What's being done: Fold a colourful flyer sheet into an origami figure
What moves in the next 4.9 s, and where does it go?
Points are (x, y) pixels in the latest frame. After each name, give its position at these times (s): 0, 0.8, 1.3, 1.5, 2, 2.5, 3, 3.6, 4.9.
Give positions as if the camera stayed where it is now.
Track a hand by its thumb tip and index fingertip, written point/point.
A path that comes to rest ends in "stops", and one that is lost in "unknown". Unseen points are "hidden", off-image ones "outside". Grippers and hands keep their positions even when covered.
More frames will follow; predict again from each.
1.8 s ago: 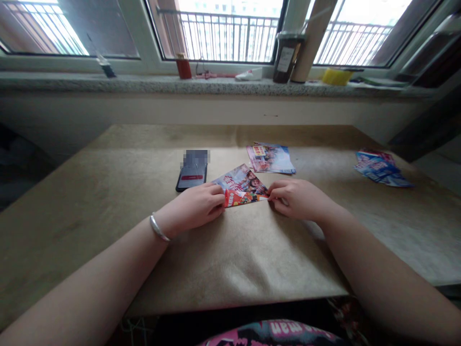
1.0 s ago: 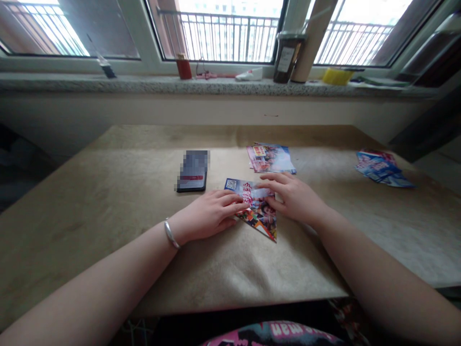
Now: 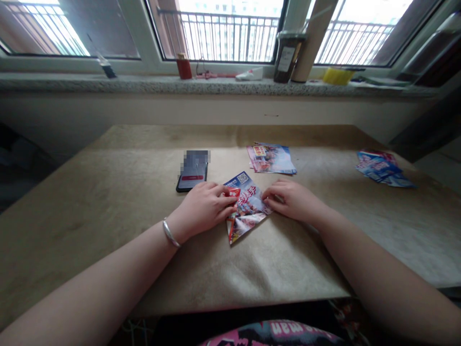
colourful folded flyer sheet: (244, 205) (243, 191) (247, 192) (249, 194) (252, 194) stops
left hand: (236, 209)/(238, 203) (235, 212)/(239, 195) (235, 216)/(243, 193) (236, 216)/(243, 196) (235, 212)/(240, 202) (234, 218)/(247, 204) (237, 226)/(246, 197) (240, 231)/(249, 202) (238, 208)/(243, 204)
right hand: (267, 201)/(263, 202) (266, 206)/(259, 204) (272, 206)/(267, 209) (271, 208)/(267, 212) (269, 205)/(266, 207) (270, 201)/(266, 202) (263, 196)/(259, 196) (261, 192)/(258, 193) (258, 199)/(259, 197)

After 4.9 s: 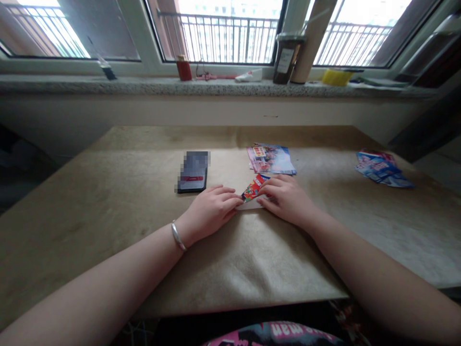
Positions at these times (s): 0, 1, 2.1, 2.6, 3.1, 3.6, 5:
colourful folded flyer sheet: (254, 193) (253, 193) (254, 193) (253, 193) (264, 190) (263, 191) (259, 192)
left hand: (238, 209)/(243, 205) (235, 214)/(243, 209) (235, 214)/(235, 214) (231, 212)/(236, 212) (234, 209)/(239, 208) (232, 212)/(234, 212) (232, 210)/(240, 207)
right hand: (258, 200)/(259, 199) (256, 199)/(258, 201) (255, 196)/(260, 197) (251, 202)/(249, 200) (248, 208)/(244, 208) (248, 208)/(246, 210) (248, 214)/(242, 214)

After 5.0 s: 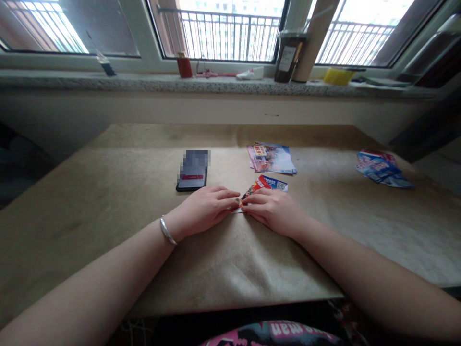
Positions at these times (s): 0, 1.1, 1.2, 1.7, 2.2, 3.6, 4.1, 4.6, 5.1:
colourful folded flyer sheet: (260, 189) (243, 193) stops
left hand: (233, 208)/(241, 205) (237, 219)/(241, 213) (236, 220)/(241, 213) (236, 223)/(242, 213) (237, 224)/(247, 206) (237, 225)/(246, 207) stops
right hand: (248, 212)/(242, 212) (248, 210)/(245, 210) (248, 210)/(245, 210) (250, 209)/(247, 209) (250, 210)/(246, 211) (258, 207)/(254, 210) (266, 197)/(262, 199) (271, 190)/(269, 192) (254, 207)/(250, 206)

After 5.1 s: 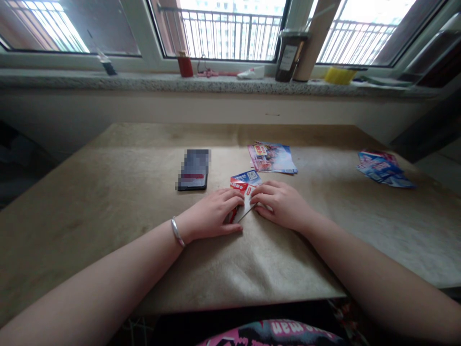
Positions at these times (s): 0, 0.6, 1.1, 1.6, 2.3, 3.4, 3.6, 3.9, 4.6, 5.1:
colourful folded flyer sheet: (246, 193) (248, 191) (248, 190) (247, 192) (247, 191) (247, 191) (247, 192) (247, 193) (251, 191) (256, 190)
left hand: (241, 227)/(246, 209) (239, 207)/(240, 208) (245, 206)/(242, 205) (240, 205)/(240, 207) (235, 203)/(235, 206) (235, 202)/(236, 202) (240, 206)/(240, 205) (238, 206)/(238, 205) (228, 201)/(230, 201) (217, 197)/(220, 199)
right hand: (256, 207)/(252, 206) (253, 204)/(252, 205) (250, 204)/(250, 205) (252, 204)/(252, 206) (264, 198)/(261, 201) (254, 204)/(253, 205) (249, 206)/(249, 206) (252, 206)/(252, 208) (269, 196)/(269, 199) (277, 194)/(277, 198)

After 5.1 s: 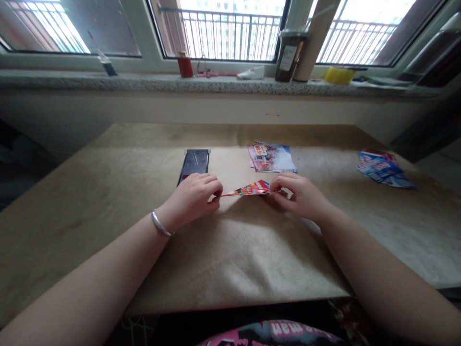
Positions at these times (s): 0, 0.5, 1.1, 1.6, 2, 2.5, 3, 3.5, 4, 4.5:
colourful folded flyer sheet: (252, 189) (248, 196) (245, 201) (245, 202) (245, 203) (247, 201) (249, 203) stops
left hand: (214, 196)/(217, 197) (227, 202)/(231, 197) (227, 215)/(240, 209) (234, 216)/(241, 208) (231, 212)/(242, 206) (228, 211)/(241, 206) (231, 210)/(242, 203) (233, 212)/(239, 184) (230, 198)/(238, 176) (233, 212)/(237, 212)
right hand: (274, 193)/(273, 196) (265, 203)/(264, 206) (264, 200)/(261, 202) (261, 194)/(254, 193) (255, 199)/(251, 186) (268, 183)/(266, 193) (261, 208)/(255, 197) (261, 213)/(251, 191) (261, 215)/(250, 186) (259, 214)/(252, 186)

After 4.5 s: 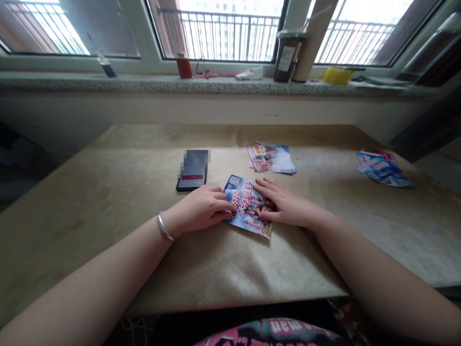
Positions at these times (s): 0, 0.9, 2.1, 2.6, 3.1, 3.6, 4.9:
colourful folded flyer sheet: (248, 205) (248, 204) (241, 202) (239, 201) (239, 201) (238, 196) (240, 197)
left hand: (232, 213)/(236, 213) (235, 220)/(246, 209) (235, 221)/(250, 211) (238, 223)/(253, 216) (236, 224)/(254, 219) (234, 220)/(253, 219) (237, 227)/(244, 197)
right hand: (258, 215)/(251, 187) (261, 203)/(256, 180) (259, 202)/(254, 192) (257, 196)/(256, 192) (257, 191)/(255, 191) (259, 187)/(255, 187) (259, 197)/(259, 196)

